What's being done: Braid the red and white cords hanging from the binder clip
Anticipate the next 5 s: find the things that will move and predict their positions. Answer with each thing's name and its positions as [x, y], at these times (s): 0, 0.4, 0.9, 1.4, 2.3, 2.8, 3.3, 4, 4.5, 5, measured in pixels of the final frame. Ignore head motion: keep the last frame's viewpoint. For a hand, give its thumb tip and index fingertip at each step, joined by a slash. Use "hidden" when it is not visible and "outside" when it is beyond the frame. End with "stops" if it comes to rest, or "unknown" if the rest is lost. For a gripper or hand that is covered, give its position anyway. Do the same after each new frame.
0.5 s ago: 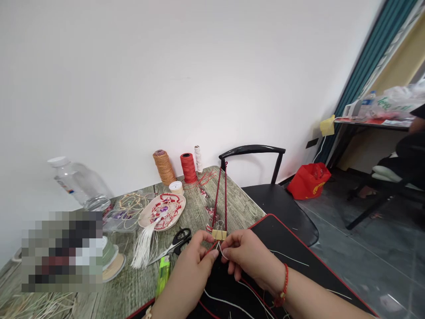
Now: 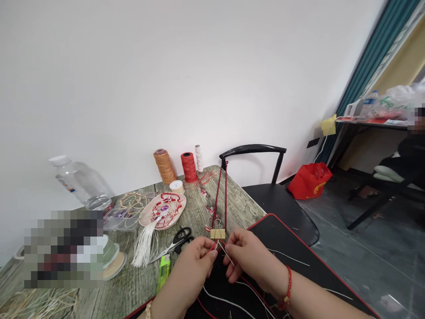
left hand: [221, 250]/[219, 250] [219, 251]/[218, 251] [221, 248]/[217, 253] [222, 248]/[220, 252] [223, 249]/[221, 255] [220, 246]/[218, 246] [225, 250]/[228, 254] [218, 251]/[216, 261] [211, 250]/[214, 262] [210, 246]/[214, 257]
right hand: [230, 250]/[227, 245] [226, 251]/[225, 249] [231, 244]/[229, 250] [221, 246]/[216, 252] [221, 241]/[226, 248] [218, 239]/[224, 245] [219, 238]/[223, 245] [220, 242]/[225, 248] [220, 246]/[229, 250] [222, 246]/[226, 250]

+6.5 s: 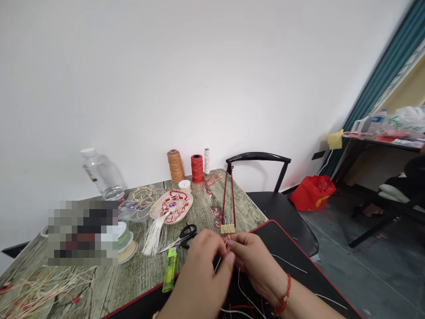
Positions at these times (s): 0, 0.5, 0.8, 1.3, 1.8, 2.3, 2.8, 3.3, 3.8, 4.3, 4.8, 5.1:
left hand: [229, 255]/[228, 264] [222, 244]/[226, 243] [221, 243]/[224, 242] [227, 241]/[229, 250] [231, 240]/[235, 247] [231, 236]/[228, 244] [229, 238]/[224, 244] [231, 235]/[227, 242] [229, 240]/[227, 246] [227, 241]/[228, 244] [228, 238]/[226, 244] [228, 235]/[226, 246]
right hand: [224, 242]/[227, 248] [230, 246]/[231, 253] [230, 243]/[234, 250] [230, 240]/[235, 248] [231, 243]/[236, 252] [242, 240]/[232, 244] [233, 251]/[232, 260] [240, 242]/[248, 253] [232, 257]/[230, 271] [229, 264]/[226, 270] [237, 241]/[242, 256] [242, 239]/[247, 250]

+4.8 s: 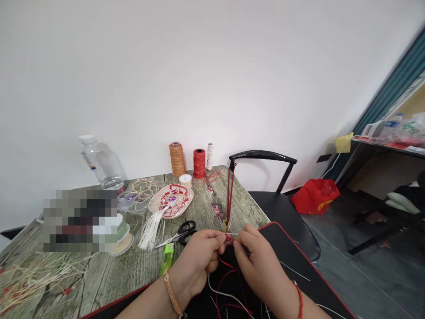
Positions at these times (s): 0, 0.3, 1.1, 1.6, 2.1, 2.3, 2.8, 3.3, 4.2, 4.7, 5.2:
left hand: [228, 238]/[225, 244] [229, 235]/[226, 246] [226, 233]/[224, 243] [225, 232]/[227, 238] [227, 234]/[228, 241] [227, 235]/[229, 241] [227, 235]/[229, 243] [228, 235]/[231, 239] [225, 237]/[231, 237] [225, 237]/[231, 234] [230, 244]/[232, 244]
right hand: [237, 241]/[242, 258] [242, 240]/[248, 252] [239, 244]/[238, 255] [229, 245]/[237, 253] [234, 240]/[238, 246] [230, 240]/[234, 241] [227, 234]/[234, 243] [230, 233]/[235, 236] [227, 235]/[232, 244] [228, 232]/[236, 243] [231, 231]/[238, 244]

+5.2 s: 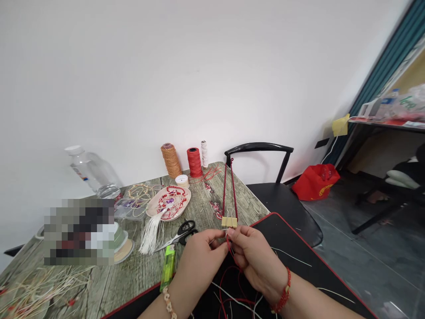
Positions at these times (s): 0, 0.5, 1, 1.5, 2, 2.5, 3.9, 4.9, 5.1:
left hand: [229, 240]/[232, 240] [219, 238]/[222, 248] [225, 244]/[222, 263] unknown
right hand: [228, 228]/[237, 239] [226, 230]/[234, 237] [229, 228]/[237, 237] [229, 228]/[234, 232] [225, 230]/[229, 233] [227, 231]/[232, 235] [232, 232]/[233, 240] [229, 235]/[227, 250] [234, 238]/[234, 248]

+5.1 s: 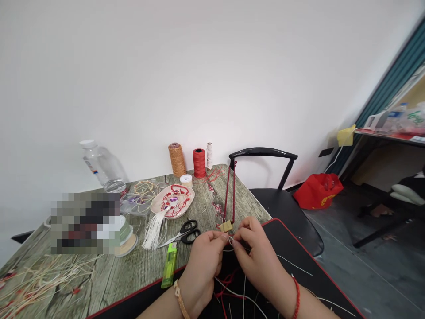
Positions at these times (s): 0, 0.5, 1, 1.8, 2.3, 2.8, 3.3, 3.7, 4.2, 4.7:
left hand: [230, 232]/[226, 240] [223, 235]/[224, 244] [225, 234]/[220, 241] [229, 236]/[227, 237] [227, 241]/[225, 250] [228, 235]/[228, 230] [231, 234]/[230, 231] [229, 235]/[230, 231] [230, 237]/[231, 230] [221, 239]/[227, 248]
right hand: [236, 240]/[236, 249] [219, 287]/[223, 299] [227, 263]/[224, 267] [234, 243]/[236, 234] [232, 242]/[235, 236] [229, 236]/[235, 235] stops

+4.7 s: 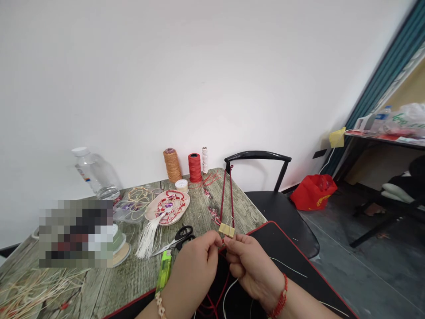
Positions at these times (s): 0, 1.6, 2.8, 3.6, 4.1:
left hand: [216, 245]/[222, 253] [246, 289]/[251, 291] [217, 244]/[222, 247] [228, 239]/[224, 248] [228, 236]/[218, 246]
right hand: [222, 239]/[229, 243] [224, 238]/[230, 244] [224, 245]/[230, 249] [226, 244]/[230, 249] [236, 249]/[226, 261]

